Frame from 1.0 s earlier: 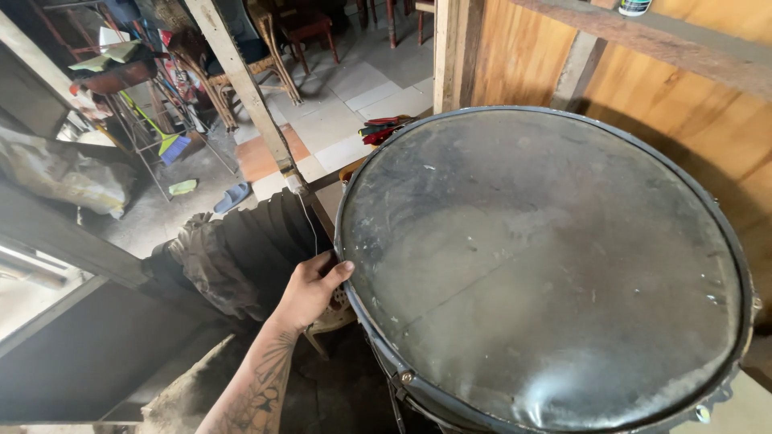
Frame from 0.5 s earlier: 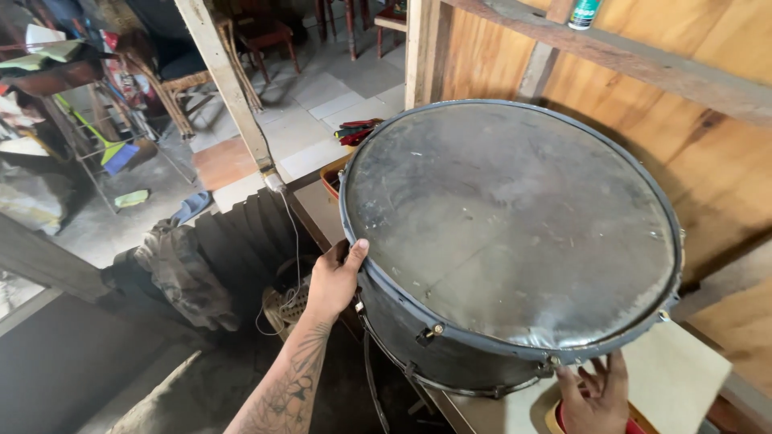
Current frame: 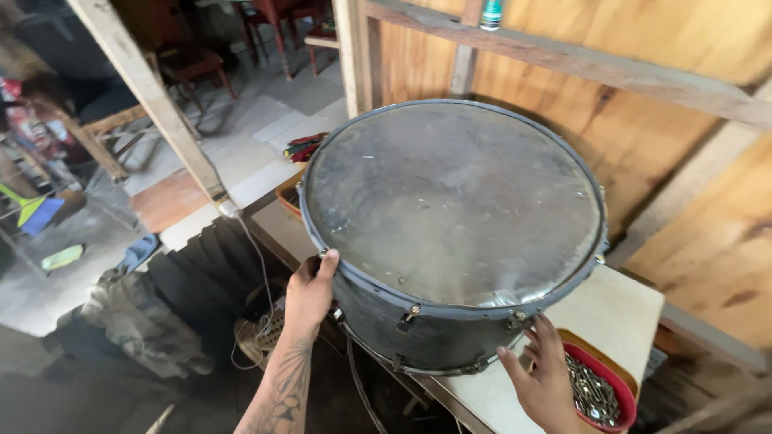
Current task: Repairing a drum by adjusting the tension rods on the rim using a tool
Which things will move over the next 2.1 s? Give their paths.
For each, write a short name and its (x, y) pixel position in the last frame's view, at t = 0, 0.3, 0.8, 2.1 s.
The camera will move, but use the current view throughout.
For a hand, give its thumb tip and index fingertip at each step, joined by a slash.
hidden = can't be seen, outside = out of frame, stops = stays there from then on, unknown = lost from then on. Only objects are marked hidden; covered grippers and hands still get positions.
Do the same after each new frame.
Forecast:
left hand: (332, 251)/(336, 265) (333, 254)/(335, 268) (378, 297)/(350, 271) (420, 304)/(422, 298)
right hand: (504, 351)/(536, 315) (506, 345)/(536, 313) (537, 314)/(570, 297) (456, 328)/(472, 309)

